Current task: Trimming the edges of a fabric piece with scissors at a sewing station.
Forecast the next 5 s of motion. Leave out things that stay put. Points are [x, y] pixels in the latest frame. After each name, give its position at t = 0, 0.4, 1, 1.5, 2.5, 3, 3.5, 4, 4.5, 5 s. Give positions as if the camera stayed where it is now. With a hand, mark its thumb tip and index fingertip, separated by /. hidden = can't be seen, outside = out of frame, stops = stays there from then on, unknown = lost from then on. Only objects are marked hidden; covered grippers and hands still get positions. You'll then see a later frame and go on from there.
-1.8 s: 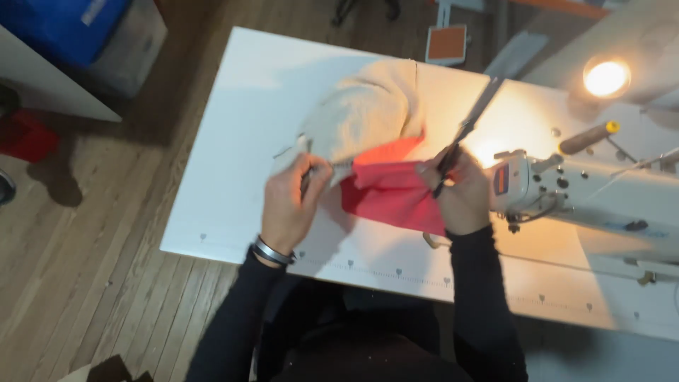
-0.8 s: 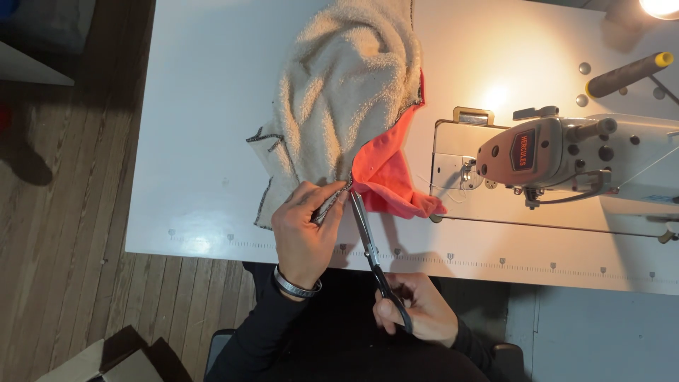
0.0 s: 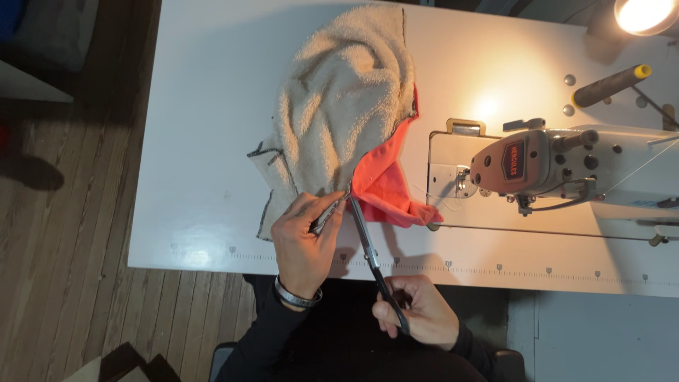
black-handled scissors: [371, 258] [372, 257] [379, 267] [387, 93] [436, 247] [368, 264] [372, 261] [393, 274] [414, 169] [384, 268]
beige fleece and red fabric piece: [345, 127] [345, 127] [343, 134] [341, 144] [307, 141] [311, 136] [307, 144] [308, 144] [314, 130] [310, 143]
left hand: [340, 206]/[338, 192] [341, 208]/[339, 190] [336, 205]/[333, 191] [290, 146]/[283, 137] [342, 219]/[332, 195] [334, 208]/[333, 200] [335, 209]/[335, 199] [328, 207]/[330, 198] [311, 189]/[310, 185] [325, 201]/[326, 193]
right hand: [377, 305]/[383, 312] [379, 305]/[385, 313] [392, 316]/[395, 318] [365, 126]/[372, 113] [422, 287]/[423, 281] [376, 309]/[382, 313] [375, 304]/[383, 308] [394, 311]/[402, 306] [386, 183]/[404, 171] [386, 307]/[397, 306]

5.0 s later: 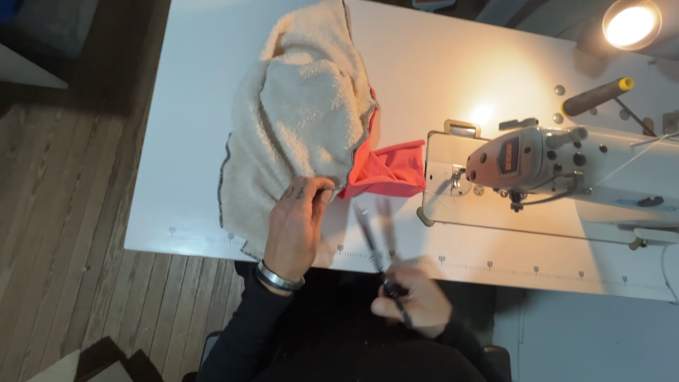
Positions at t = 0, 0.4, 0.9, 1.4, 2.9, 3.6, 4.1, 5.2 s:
black-handled scissors: [379, 263] [362, 245] [360, 242] [407, 251] [419, 239] [375, 257] [359, 255] [415, 213]
beige fleece and red fabric piece: [315, 133] [315, 132] [315, 131] [315, 131] [331, 128] [318, 125] [318, 125] [312, 123]
left hand: [327, 191]/[328, 183] [327, 192]/[327, 186] [327, 192]/[326, 186] [321, 187]/[322, 183] [349, 217]/[346, 198] [324, 207]/[321, 199] [317, 204]/[316, 198] [311, 206]/[311, 200]
right hand: [380, 300]/[390, 301] [360, 281]/[366, 293] [357, 277]/[364, 289] [392, 285]/[397, 277] [411, 266]/[433, 236] [364, 305]/[378, 300] [360, 293]/[369, 296] [360, 242]/[379, 221]

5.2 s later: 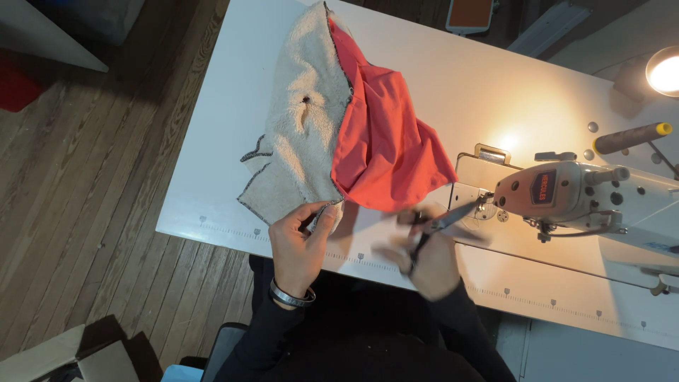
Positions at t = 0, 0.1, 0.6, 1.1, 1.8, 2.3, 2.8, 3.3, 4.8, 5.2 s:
black-handled scissors: [434, 227] [407, 209] [447, 232] [356, 254] [355, 250] [404, 229] [442, 180] [415, 247] [376, 250] [376, 252]
beige fleece and red fabric piece: [342, 127] [341, 126] [347, 126] [340, 128] [339, 127] [336, 127] [341, 128] [351, 131] stops
left hand: [332, 208]/[331, 203] [332, 208]/[331, 203] [338, 203]/[336, 201] [317, 206]/[319, 202] [316, 209]/[317, 205] [316, 210]/[317, 205] [352, 212]/[340, 196] [362, 198]/[356, 193] [361, 194]/[356, 198] [359, 193]/[356, 197]
right hand: [376, 250]/[396, 231] [365, 222]/[395, 198] [421, 260]/[428, 260] [359, 290]/[368, 307] [354, 287]/[365, 299] [349, 245]/[379, 213] [404, 206]/[420, 201] [412, 285]/[413, 288] [369, 295]/[380, 298] [369, 298]/[381, 301]

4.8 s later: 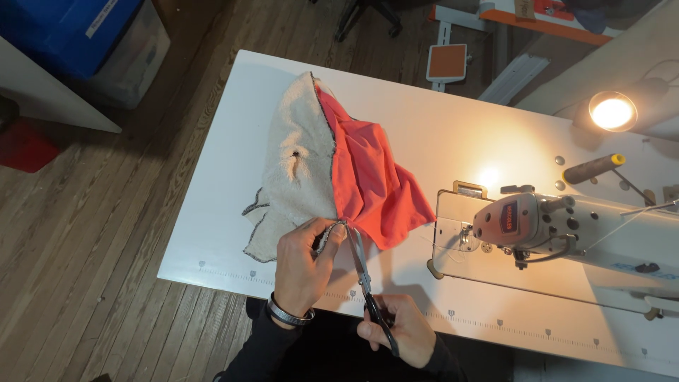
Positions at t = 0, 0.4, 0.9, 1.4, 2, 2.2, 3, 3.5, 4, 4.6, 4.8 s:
black-handled scissors: [364, 281] [364, 284] [364, 282] [409, 238] [412, 206] [420, 201] [365, 285] [367, 281] [384, 259] [420, 201] [420, 261]
right hand: [359, 326]/[371, 330] [359, 329]/[372, 333] [359, 325]/[370, 328] [376, 264]/[383, 268] [374, 233]/[391, 228] [382, 232]/[400, 230] [363, 330]/[373, 334] [364, 326]/[375, 331] [364, 290]/[375, 292] [393, 226]/[406, 225] [400, 292]/[407, 296]

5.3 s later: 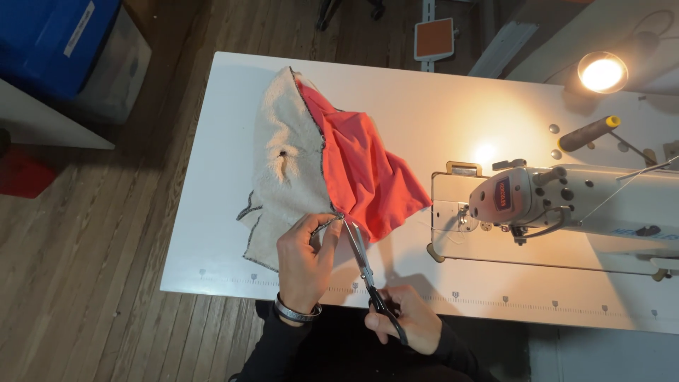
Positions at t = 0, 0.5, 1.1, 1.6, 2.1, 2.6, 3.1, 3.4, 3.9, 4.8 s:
black-handled scissors: [367, 275] [364, 268] [417, 176] [363, 273] [359, 276] [360, 276] [360, 274] [375, 282] [406, 184] [363, 281]
left hand: [339, 221]/[336, 219] [337, 222]/[335, 221] [319, 221]/[316, 217] [325, 217]/[328, 216] [326, 219]/[326, 214] [327, 221]/[327, 214] [329, 221]/[328, 215] [322, 219]/[322, 213] [312, 220]/[309, 218] [328, 226]/[325, 217]
right hand: [367, 320]/[380, 325] [365, 310]/[376, 316] [379, 204]/[391, 200] [367, 316]/[376, 325] [360, 315]/[372, 329] [362, 313]/[373, 328] [358, 313]/[366, 326] [370, 316]/[381, 321] [379, 204]/[385, 202] [366, 326]/[380, 335]

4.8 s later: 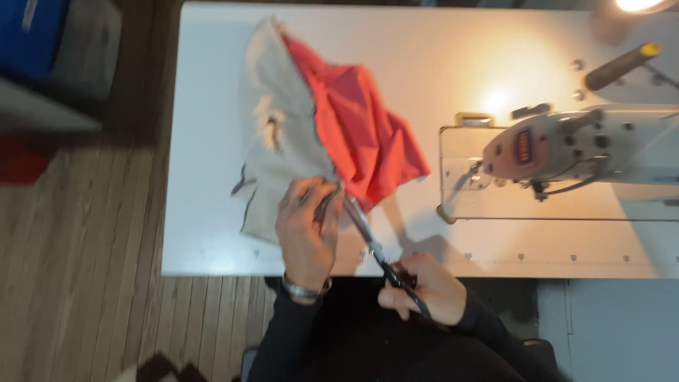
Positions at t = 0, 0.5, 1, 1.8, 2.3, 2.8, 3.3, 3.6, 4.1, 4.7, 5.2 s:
black-handled scissors: [378, 253] [377, 244] [377, 241] [435, 156] [464, 173] [376, 248] [376, 249] [377, 248] [448, 204] [449, 147] [382, 263]
beige fleece and red fabric piece: [319, 136] [322, 130] [322, 132] [334, 132] [321, 146] [328, 134] [326, 135] [326, 135] [323, 134] [321, 147] [320, 140]
left hand: [339, 199]/[334, 189] [338, 198]/[335, 188] [337, 202]/[337, 189] [326, 201]/[322, 194] [344, 198]/[341, 193] [337, 196]/[338, 189] [338, 197]/[337, 193] [337, 197]/[337, 193] [329, 194]/[331, 191] [334, 204]/[331, 204] [326, 207]/[327, 204]
right hand: [384, 298]/[399, 305] [377, 287]/[395, 298] [376, 284]/[399, 295] [395, 184]/[410, 177] [425, 207]/[440, 209] [378, 290]/[392, 302] [376, 288]/[390, 299] [374, 289]/[394, 300] [388, 242]/[408, 207] [419, 183]/[437, 174] [386, 304]/[400, 307]

